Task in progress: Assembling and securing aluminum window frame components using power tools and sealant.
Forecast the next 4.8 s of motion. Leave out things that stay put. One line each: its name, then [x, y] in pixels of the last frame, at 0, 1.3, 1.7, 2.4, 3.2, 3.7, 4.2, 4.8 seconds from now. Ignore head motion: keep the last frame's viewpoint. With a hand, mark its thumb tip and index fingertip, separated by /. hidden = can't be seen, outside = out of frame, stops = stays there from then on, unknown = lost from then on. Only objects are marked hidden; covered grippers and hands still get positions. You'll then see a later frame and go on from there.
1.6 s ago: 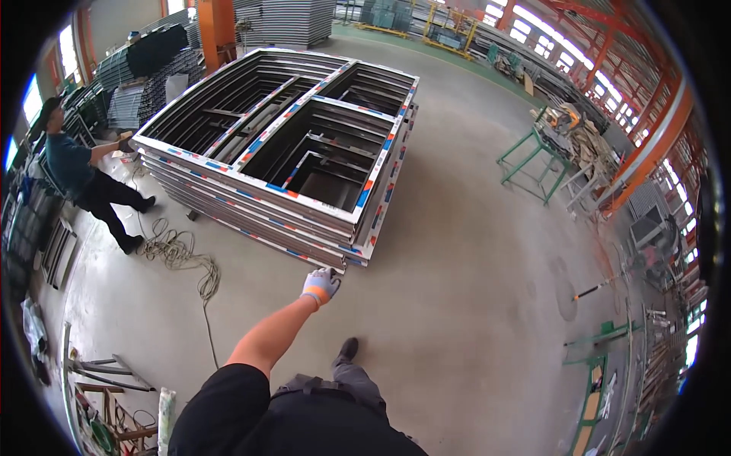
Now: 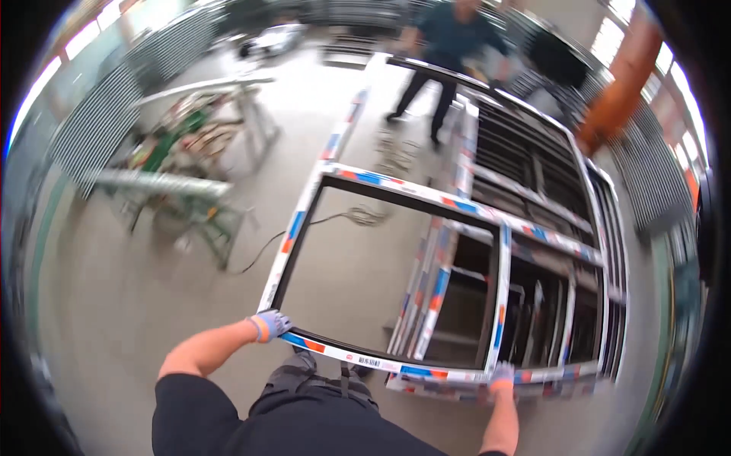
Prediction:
large white taped window frame: [457, 205] [105, 141] [85, 154] [69, 146] [73, 146] [71, 148] [66, 165] [94, 150]
left hand: [284, 336]/[293, 331] [99, 221]/[100, 221] [81, 211]/[81, 211] [64, 202]/[65, 200] [65, 200]/[66, 198] [64, 201]/[66, 193] [69, 218]/[70, 213] [108, 205]/[109, 198]
right hand: [493, 381]/[499, 370] [144, 248]/[149, 243] [110, 227]/[113, 222] [74, 202]/[76, 201] [73, 201]/[75, 199] [70, 204]/[72, 199] [80, 292]/[82, 296] [103, 315]/[103, 315]

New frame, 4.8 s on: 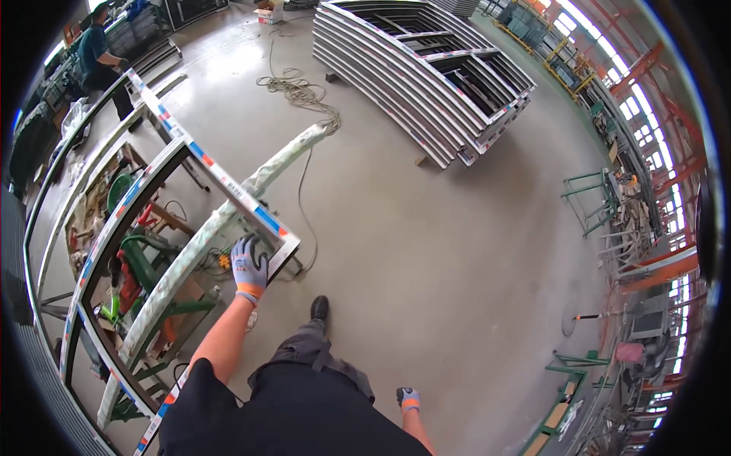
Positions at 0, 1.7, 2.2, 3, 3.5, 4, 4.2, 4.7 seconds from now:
large white taped window frame: [120, 217] [153, 115] [110, 228] stops
small brown window sash: hidden hidden hidden [141, 27] [141, 27] [131, 85] [134, 102] [165, 149]
left hand: [263, 258]/[257, 240] [252, 130]/[243, 140] [273, 88]/[267, 97] [204, 86]/[197, 91] [194, 44]/[191, 52] [195, 48]/[191, 62] [207, 70]/[206, 79] [248, 88]/[248, 100]
right hand: [401, 389]/[401, 391] [365, 57]/[366, 57] [297, 38]/[298, 37] [244, 36]/[246, 37] [196, 6]/[198, 15] [198, 29]/[197, 33] [207, 37]/[206, 43] [206, 62]/[188, 65]

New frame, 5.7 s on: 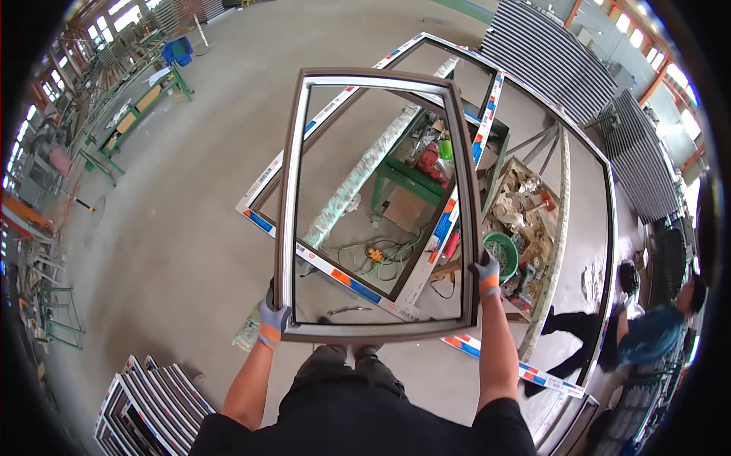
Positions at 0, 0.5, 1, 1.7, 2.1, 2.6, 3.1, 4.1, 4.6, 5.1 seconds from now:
small brown window sash: [379, 205] [381, 201] [419, 186] [408, 175] [393, 189] [399, 207] [390, 217] [390, 217] [390, 217] [398, 199]
caulking gun with red handle: [451, 245] [451, 245] [451, 245] [456, 229] [468, 228] [552, 290] [562, 331] [558, 301] [549, 263] [552, 201]
left hand: [288, 308]/[283, 293] [295, 278]/[285, 260] [372, 266]/[366, 250] [411, 251]/[403, 245] [407, 257]/[402, 248] [446, 284]/[447, 268] [535, 320]/[545, 301] [529, 298]/[539, 279] [511, 283]/[513, 268] [444, 273]/[442, 261]
right hand: [469, 263]/[473, 248] [459, 224]/[463, 217] [488, 239]/[487, 244] [445, 228]/[447, 230] [471, 236]/[471, 236] [565, 324]/[560, 309] [582, 363]/[577, 346] [587, 318]/[577, 301] [581, 287]/[572, 274] [568, 227]/[563, 226]

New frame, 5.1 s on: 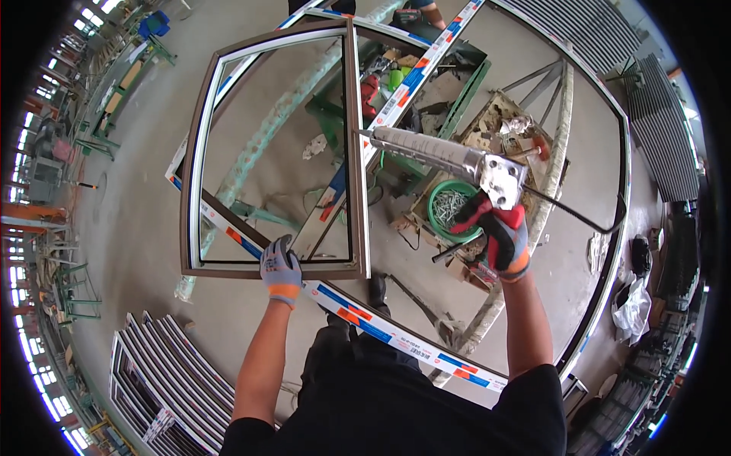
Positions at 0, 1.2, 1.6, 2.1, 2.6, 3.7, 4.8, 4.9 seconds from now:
caulking gun with red handle: [457, 162] outside [419, 59] [382, 390] [371, 398] [351, 380] [194, 364] [190, 360]
right hand: [485, 219]/[478, 214] [401, 8]/[400, 10] [439, 122]/[429, 105] [405, 449]/[418, 428] [387, 452]/[388, 444] [372, 434]/[371, 428] [212, 405]/[206, 395] [207, 402]/[199, 391]

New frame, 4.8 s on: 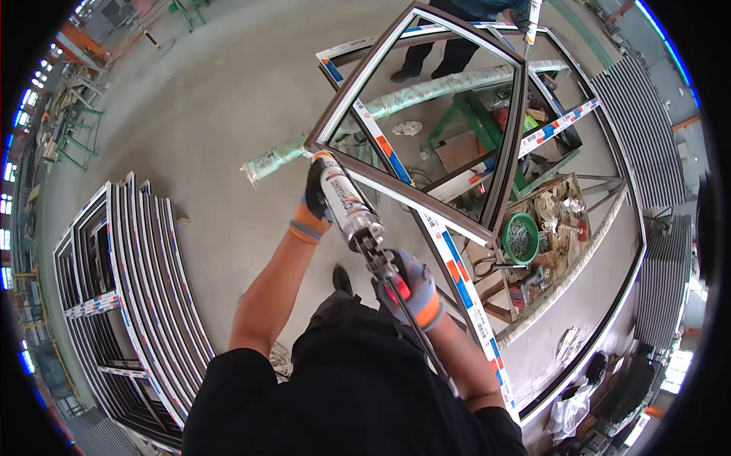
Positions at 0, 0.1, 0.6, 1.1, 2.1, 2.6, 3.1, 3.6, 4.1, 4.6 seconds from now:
caulking gun with red handle: [356, 222] [346, 216] [419, 276] [583, 299] [495, 204] [491, 196] stops
left hand: [318, 161]/[335, 163] [308, 160]/[324, 162] [358, 238]/[371, 236] [497, 294]/[500, 287] [371, 335]/[374, 339] [367, 319]/[369, 321] [339, 297]/[339, 299] [299, 264]/[299, 266] [292, 293]/[291, 295] [292, 288]/[291, 293]
right hand: [381, 283]/[380, 265] [374, 277]/[374, 255] [482, 321]/[460, 303] [594, 376]/[583, 348] [497, 192]/[490, 200] [491, 190]/[485, 195] [492, 269]/[489, 269] [493, 291]/[489, 298] [487, 294]/[484, 301] [480, 305]/[483, 306]

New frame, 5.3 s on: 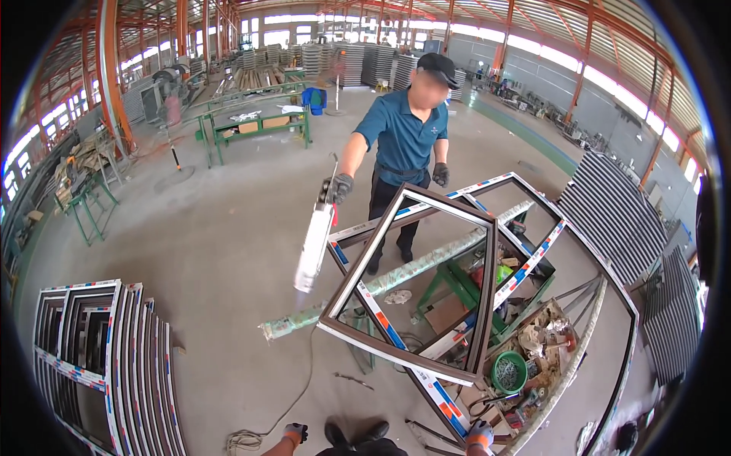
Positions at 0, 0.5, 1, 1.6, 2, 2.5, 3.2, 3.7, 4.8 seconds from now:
small brown window sash: [417, 279] [417, 279] [417, 279] [417, 279] [419, 278] [420, 278] [418, 274] [412, 276] [434, 207]
left hand: [306, 426]/[306, 429] [340, 394]/[346, 396] [364, 367]/[370, 366] [367, 356]/[375, 351] [368, 348]/[378, 344] [378, 342]/[386, 339] [376, 334]/[384, 332] [354, 315]/[362, 314] [422, 240]/[428, 241]
right hand: [480, 421]/[479, 428] [482, 420]/[480, 428] [481, 419]/[479, 427] [482, 418]/[480, 425] [482, 416]/[480, 423] [485, 413]/[482, 421] [485, 411]/[482, 418] [478, 405]/[476, 412] [489, 405]/[488, 411]

